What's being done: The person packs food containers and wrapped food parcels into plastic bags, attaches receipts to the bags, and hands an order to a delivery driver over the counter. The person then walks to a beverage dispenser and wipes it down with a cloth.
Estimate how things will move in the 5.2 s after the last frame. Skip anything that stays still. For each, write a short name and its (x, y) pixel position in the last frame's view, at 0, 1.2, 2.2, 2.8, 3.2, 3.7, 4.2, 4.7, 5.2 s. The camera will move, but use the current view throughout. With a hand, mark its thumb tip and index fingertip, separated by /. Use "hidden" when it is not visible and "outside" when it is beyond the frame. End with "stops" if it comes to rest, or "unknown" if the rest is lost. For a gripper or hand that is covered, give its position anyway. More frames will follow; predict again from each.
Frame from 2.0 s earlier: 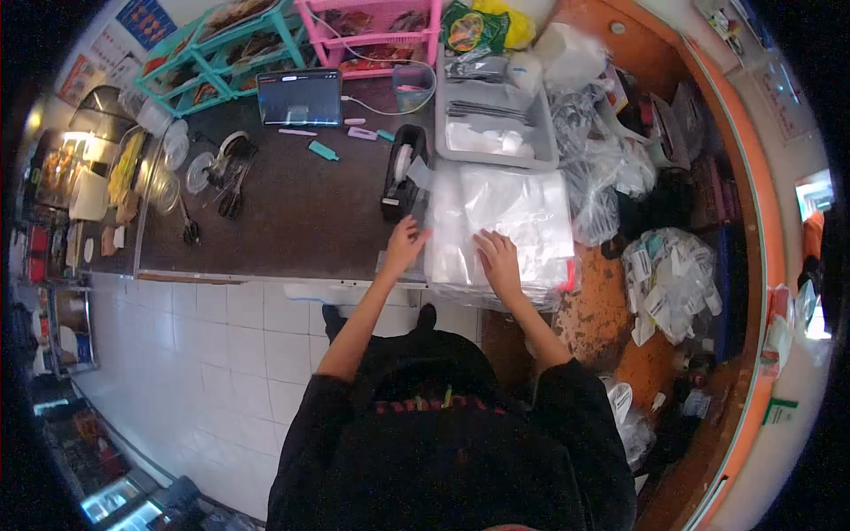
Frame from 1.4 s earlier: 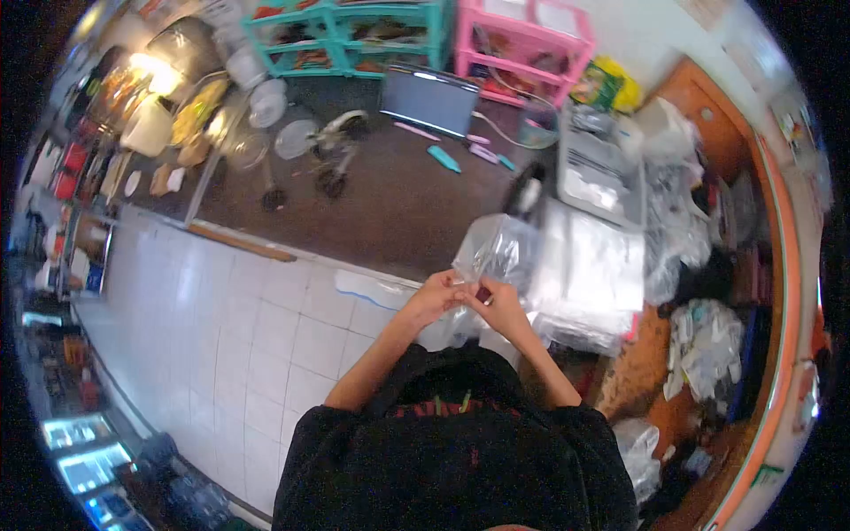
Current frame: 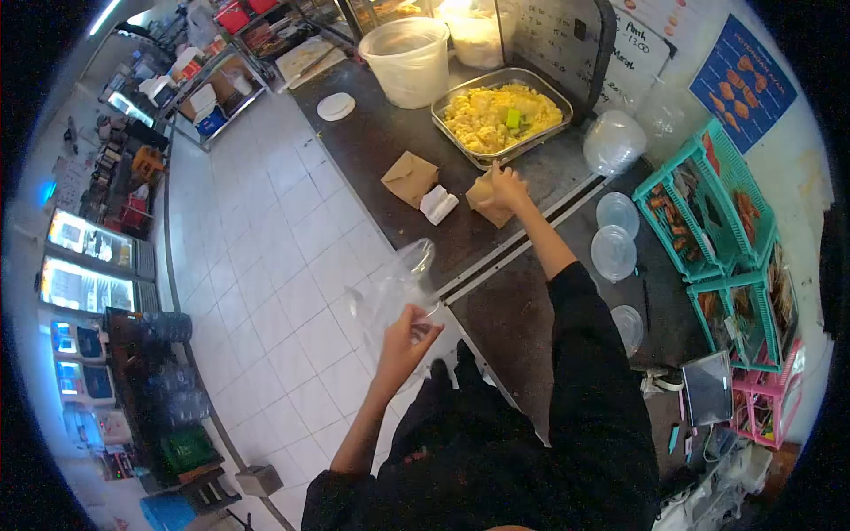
clear plastic bag: (396, 295) (548, 329) (524, 347) (537, 351) (531, 333) (461, 319) (513, 357) (545, 363) (554, 386)
brown paper food parcel: (489, 200) (523, 333) (511, 336) (513, 350) (512, 337) (516, 348) (516, 348) hidden hidden
brown paper food parcel: (409, 177) (409, 177) (409, 177) (409, 177) (409, 177) (404, 181) (507, 250) (515, 348) (534, 367)
left hand: (442, 331)/(428, 315) (530, 280)/(534, 268) (508, 360)/(527, 324) (501, 326)/(508, 305) (493, 311)/(497, 290) (466, 343)/(463, 318) (462, 304)/(469, 291) (503, 327)/(518, 324) (507, 333)/(509, 307)
right hand: (483, 209)/(499, 159) (501, 349)/(515, 299) (531, 373)/(530, 359) (506, 360)/(513, 326) (496, 361)/(496, 337) (398, 191)/(404, 147) (513, 274)/(497, 178) (513, 380)/(524, 321) (586, 449)/(604, 418)

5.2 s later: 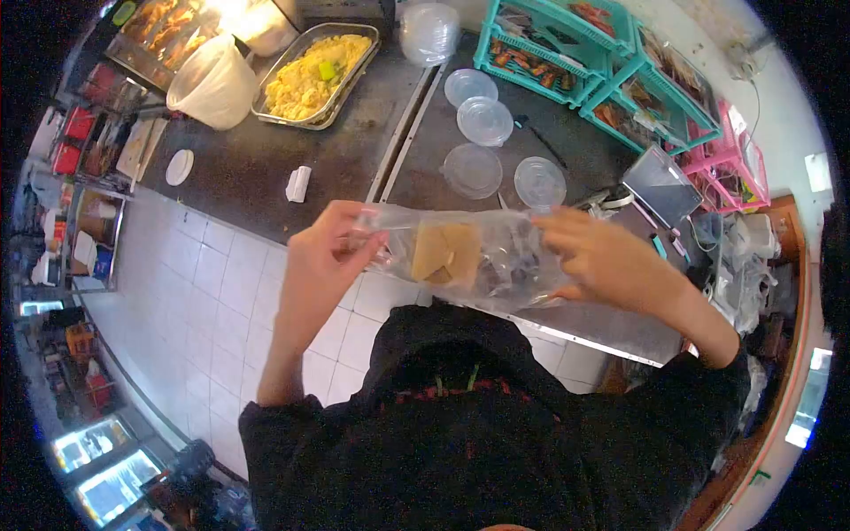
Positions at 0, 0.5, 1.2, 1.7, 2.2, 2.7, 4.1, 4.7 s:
clear plastic bag: (471, 256) (485, 266) (523, 325) (484, 300) (591, 303) (609, 292) (586, 304) (584, 304)
brown paper food parcel: (445, 254) (448, 255) (474, 266) (501, 261) (592, 312) (598, 306) stops
thin white cable tie: hidden hidden hidden hidden hidden hidden (725, 223) (659, 273)
left hand: (383, 236)/(371, 212) (424, 285)/(400, 219) (500, 325)/(527, 317) (448, 272)/(462, 262) (527, 290)/(552, 314) (611, 284)/(616, 255) (585, 316)/(580, 298) (581, 309)/(577, 292)
right hand: (562, 299)/(556, 256) (513, 292)/(526, 244) (476, 286)/(477, 252) (478, 300)/(480, 284) (615, 311)/(618, 300) (611, 310)/(613, 291) (723, 237)/(722, 237) (671, 284)/(668, 281)

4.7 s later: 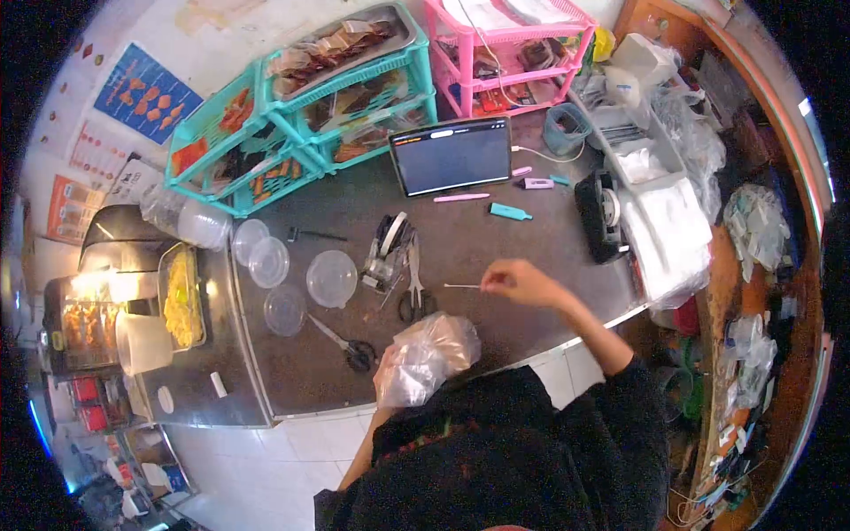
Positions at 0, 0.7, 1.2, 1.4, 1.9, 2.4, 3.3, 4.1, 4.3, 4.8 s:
clear plastic bag: (428, 358) (428, 353) (414, 351) (417, 344) (408, 357) (414, 364) (426, 363) (418, 363) (417, 361) (445, 354)
brown paper food parcel: (449, 345) (448, 343) (423, 375) (439, 356) (434, 347) (431, 356) (426, 355) (408, 354) (408, 350) (433, 346)
thin white cable tie: (464, 285) (463, 342) (425, 356) (418, 355) (431, 355) (434, 353) hidden hidden hidden hidden
left hand: (424, 367)/(413, 352) (411, 352)/(410, 339) (415, 358)/(409, 341) (421, 353)/(410, 344) (427, 362)/(416, 345) (434, 363)/(422, 350) (437, 368)/(432, 352) (414, 372)/(409, 360) (415, 370)/(406, 351) (220, 384)/(207, 383)
right hand: (491, 283)/(490, 279) (470, 342)/(468, 336) (440, 364)/(432, 352) (430, 370)/(428, 359) (441, 358)/(440, 352) (444, 354)/(442, 347) (456, 353)/(444, 343) (447, 354)/(443, 341) (444, 346)/(450, 334) (482, 343)/(485, 326)

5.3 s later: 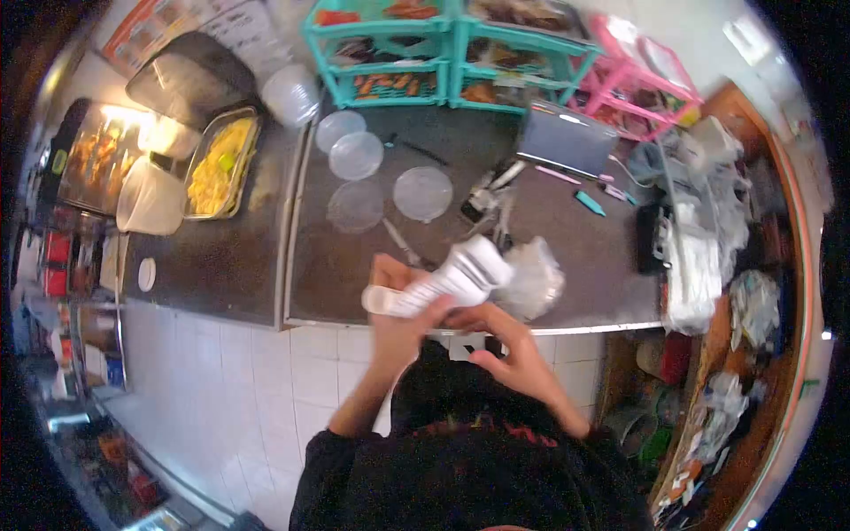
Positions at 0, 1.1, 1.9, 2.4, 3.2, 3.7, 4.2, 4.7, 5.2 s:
clear plastic bag: (529, 279) (494, 282) (504, 290) (487, 293) (478, 291) (487, 285) stops
white paper receipt: (445, 281) (553, 301) (555, 290) (551, 289) (549, 290) (544, 275) stops
strip of clear tape: hidden hidden hidden hidden hidden (667, 266) (654, 304) (620, 260) (533, 271)
left hand: (442, 291)/(414, 278) (549, 269)/(547, 257) (557, 299)/(550, 269) (556, 302)/(551, 274) (554, 300)/(545, 271) (661, 283)/(658, 287) (651, 270)/(651, 273) (590, 276)/(584, 270) (529, 314)/(519, 323)
right hand: (480, 342)/(477, 315) (563, 322)/(558, 320) (668, 246)/(663, 257) (620, 273)/(618, 275) (567, 276)/(574, 280) (669, 273)/(666, 281) (659, 324)/(659, 328) (644, 255)/(630, 228) (558, 245)/(541, 234)

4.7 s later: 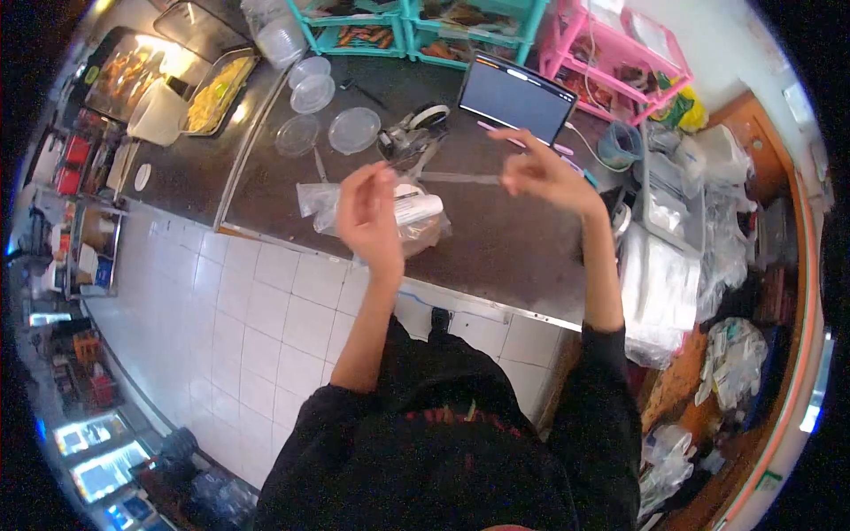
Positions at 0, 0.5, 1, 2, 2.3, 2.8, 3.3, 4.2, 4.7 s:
clear plastic bag: (379, 215) (379, 215) (379, 215) (379, 215) (379, 215) (379, 215) (385, 198) (690, 400) hidden
brown paper food parcel: (420, 223) (420, 223) (420, 223) (420, 223) (420, 223) (420, 223) (413, 219) (695, 396) hidden
white paper receipt: (417, 207) (417, 207) (417, 207) (424, 245) (426, 248) (423, 248) (426, 236) hidden hidden
strip of clear tape: (454, 178) (390, 195) (399, 223) hidden hidden hidden hidden hidden hidden
left hand: (390, 180)/(380, 170) (369, 236)/(351, 240) (378, 252)/(364, 253) (393, 257)/(386, 251) (425, 233)/(442, 226) (418, 234)/(443, 240) (392, 212)/(388, 201) (529, 394)/(526, 384) (413, 438)/(410, 437)
right hand: (507, 186)/(492, 150) (433, 178)/(422, 166) (428, 204)/(431, 199) (443, 271)/(439, 266) (441, 275)/(443, 273) (447, 292)/(456, 293) (456, 276)/(463, 269) (714, 399)/(714, 399) (470, 366)/(468, 354)

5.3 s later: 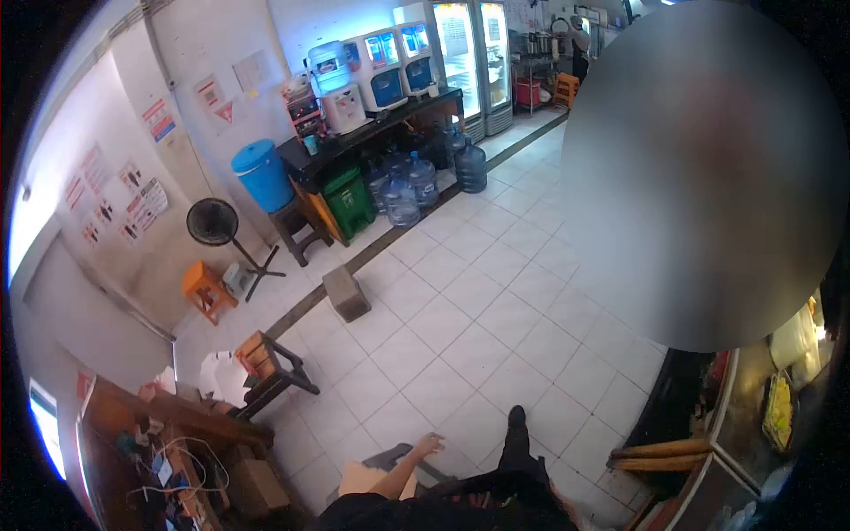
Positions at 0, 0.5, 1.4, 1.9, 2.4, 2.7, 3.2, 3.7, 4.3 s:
dark grey cloth: hidden hidden (382, 116) (382, 116) (382, 115) (388, 111) (399, 89) (387, 87) (381, 88)
left hand: (441, 441)/(443, 441) (421, 378)/(423, 384) (393, 213)/(393, 218) (362, 223)/(364, 227) (355, 159)/(356, 162) (378, 182)/(381, 185) (396, 164)/(397, 166) (380, 112)/(382, 113) (375, 103)/(377, 105)
right hand: (556, 488)/(554, 490) (498, 279)/(491, 281) (456, 206)/(457, 210) (392, 133)/(392, 135) (385, 109)/(390, 111) (392, 107)/(393, 109) (397, 88)/(402, 89) (387, 85)/(390, 84) (381, 86)/(385, 86)

